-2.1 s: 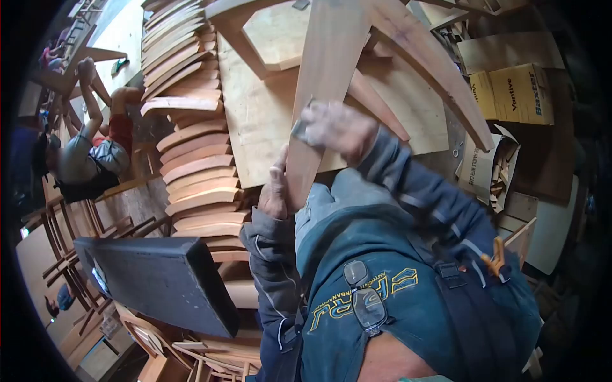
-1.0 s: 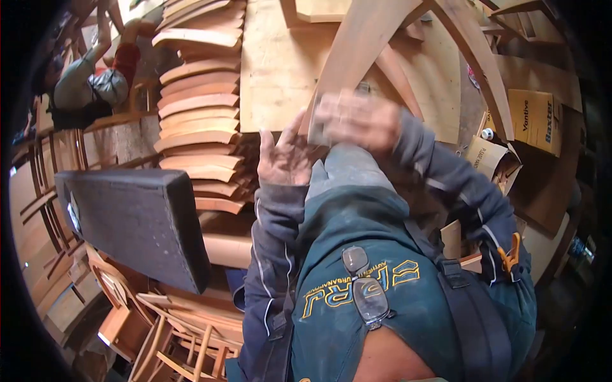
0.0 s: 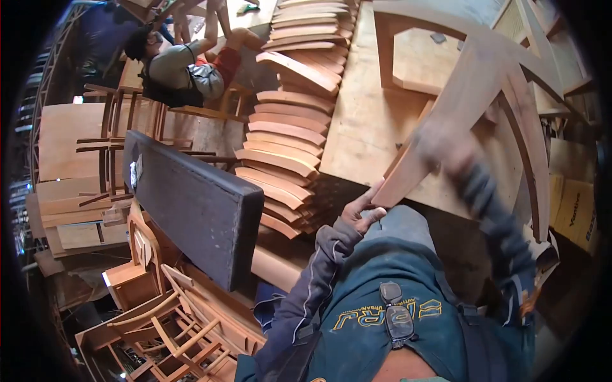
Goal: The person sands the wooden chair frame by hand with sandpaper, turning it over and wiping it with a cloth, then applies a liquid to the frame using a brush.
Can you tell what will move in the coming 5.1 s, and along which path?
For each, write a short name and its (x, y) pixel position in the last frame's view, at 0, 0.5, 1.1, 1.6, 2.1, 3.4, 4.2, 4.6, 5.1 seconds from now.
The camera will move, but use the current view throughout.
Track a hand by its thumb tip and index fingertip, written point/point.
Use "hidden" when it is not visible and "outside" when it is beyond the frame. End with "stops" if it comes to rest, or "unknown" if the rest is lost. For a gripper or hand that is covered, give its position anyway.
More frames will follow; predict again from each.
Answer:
wooden chair frame: (488, 67) (497, 66) (504, 76) (511, 74) (505, 81) (510, 72) (513, 68) (512, 72) (510, 77)
gray sandpaper piece: (423, 141) (461, 81) (481, 84) (454, 111) (468, 76) (370, 212) (452, 87) (437, 139) (483, 198)
left hand: (383, 213)/(380, 182) (346, 187)/(386, 179) (373, 203)/(376, 185) (361, 203)/(372, 183) (341, 208)/(374, 182) (327, 208)/(369, 184) (335, 206)/(376, 186) (326, 203)/(376, 185) (354, 197)/(375, 184)
right hand: (436, 142)/(429, 133) (459, 80)/(455, 74) (482, 93)/(480, 80) (458, 120)/(456, 114) (465, 89)/(461, 80) (387, 206)/(379, 199) (452, 93)/(452, 93) (439, 144)/(433, 144) (507, 199)/(495, 192)

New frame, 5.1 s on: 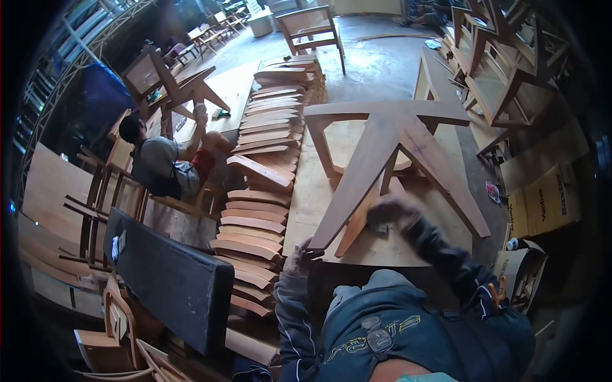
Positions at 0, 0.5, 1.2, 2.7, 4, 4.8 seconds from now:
gray sandpaper piece: (375, 212) (439, 169) (397, 122) hidden (473, 274) (473, 248)
left hand: (294, 245)/(312, 237) (305, 248)/(307, 241) (363, 204)/(340, 176) (359, 206)/(347, 178) (346, 206)/(343, 178) (354, 206)/(345, 175)
right hand: (397, 206)/(383, 204) (442, 178)/(437, 169) (402, 134)/(397, 129) (460, 298)/(462, 297) (474, 271)/(479, 267) (475, 251)/(475, 246)

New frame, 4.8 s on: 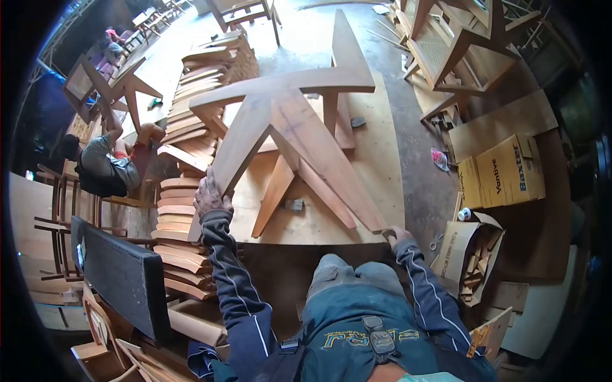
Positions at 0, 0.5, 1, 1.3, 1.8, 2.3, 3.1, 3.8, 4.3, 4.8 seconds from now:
wooden chair frame: (274, 105) (291, 99) (295, 105) (290, 111) (301, 112) (312, 122) (307, 125) (308, 127) (300, 116) (303, 122)
gray sandpaper piece: (387, 233) (435, 246) (420, 194) (389, 139) (338, 82) (342, 83) (348, 85) (323, 88) (305, 90) (368, 88)
left hand: (225, 197)/(209, 169) (311, 161)/(269, 157) (349, 155)/(300, 143) (348, 157)/(300, 144) (340, 153)/(294, 147) (336, 154)/(298, 144) stops
right hand: (389, 237)/(390, 230) (435, 247)/(435, 242) (419, 199)/(419, 192) (386, 142)/(387, 136) (341, 86)/(338, 82) (348, 88)/(339, 82) (340, 91)/(331, 87) (314, 93)/(309, 89) (314, 91)/(308, 86) (371, 88)/(371, 85)

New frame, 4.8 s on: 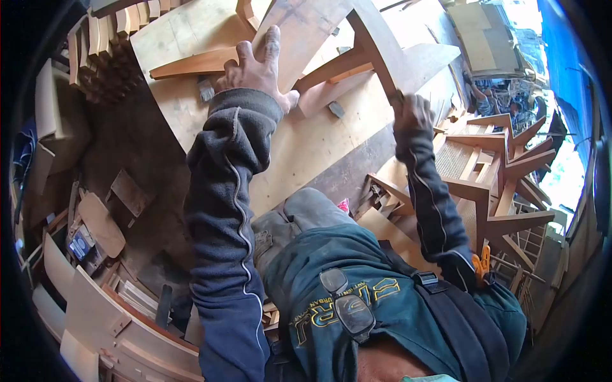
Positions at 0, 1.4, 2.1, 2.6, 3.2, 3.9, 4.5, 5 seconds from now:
wooden chair frame: (311, 19) (344, 18) (312, 17) (338, 20) (292, 32) (293, 33) (291, 35) (296, 38)
gray sandpaper piece: (397, 98) (429, 47) (415, 47) (378, 45) (353, 19) (353, 14) (353, 12) (375, 64)
left hand: (288, 94)/(275, 29) (393, 64)/(370, 41) (374, 32)/(346, 15) (346, 77)/(336, 57) (287, 84)/(270, 60) (285, 80)/(269, 49) (285, 77)/(272, 46) (284, 75)/(268, 43)
right hand: (399, 103)/(402, 101) (433, 51)/(432, 41) (418, 53)/(416, 43) (380, 45)/(384, 44) (354, 22)/(362, 16) (349, 15)/(358, 11) (347, 12)/(358, 8) (369, 58)/(380, 55)

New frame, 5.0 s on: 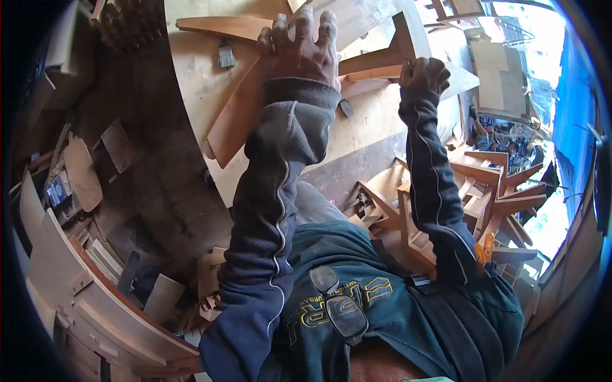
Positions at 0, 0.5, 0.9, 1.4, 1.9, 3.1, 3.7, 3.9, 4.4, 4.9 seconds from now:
wooden chair frame: (354, 17) (347, 27) (357, 22) (374, 8) (358, 14) (344, 24) (361, 7) outside outside outside
gray sandpaper piece: (407, 69) (418, 118) (440, 145) (422, 91) (420, 61) hidden hidden hidden (329, 185) hidden
left hand: (332, 47)/(331, 11) (334, 51)/(330, 11) (338, 50)/(335, 14) (338, 53)/(332, 16) (335, 54)/(328, 15) (333, 55)/(322, 17) (338, 53)/(326, 16) (336, 55)/(325, 17) (333, 59)/(324, 13) (326, 60)/(319, 6)
right hand: (404, 61)/(414, 62) (419, 118)/(425, 119) (441, 143)/(447, 144) (421, 93)/(425, 92) (416, 70)/(417, 63) (405, 50)/(406, 47) (363, 265)/(364, 266) (316, 257)/(319, 257) (332, 184)/(332, 181) (314, 241)/(315, 238)

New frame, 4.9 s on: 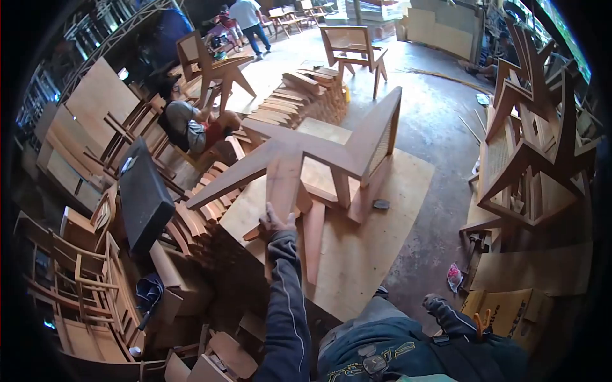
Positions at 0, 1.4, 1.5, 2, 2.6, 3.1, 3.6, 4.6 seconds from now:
wooden chair frame: (287, 148) (282, 164) (282, 164) (282, 164) (282, 164) (271, 191) (263, 193) (278, 167)
gray sandpaper piece: hidden (331, 285) (338, 277) (332, 266) (324, 255) (324, 255) (324, 255) hidden
paintbrush with green handle: (283, 237) (283, 237) (283, 237) (283, 237) (277, 230) (266, 234) (264, 239) (251, 277)
left hand: (293, 217)/(266, 203) (268, 257)/(264, 248) (273, 258)/(273, 255) (291, 236)/(283, 241) (291, 234)/(276, 243) (274, 245)/(262, 238) (271, 245)/(263, 242) (257, 291)/(256, 287)
right hand: (425, 306)/(426, 304) (331, 284)/(334, 280) (330, 276)/(333, 272) (328, 269)/(334, 266) (321, 313)/(328, 318) (285, 270)/(278, 275) (282, 262)/(269, 273) (271, 262)/(270, 262)

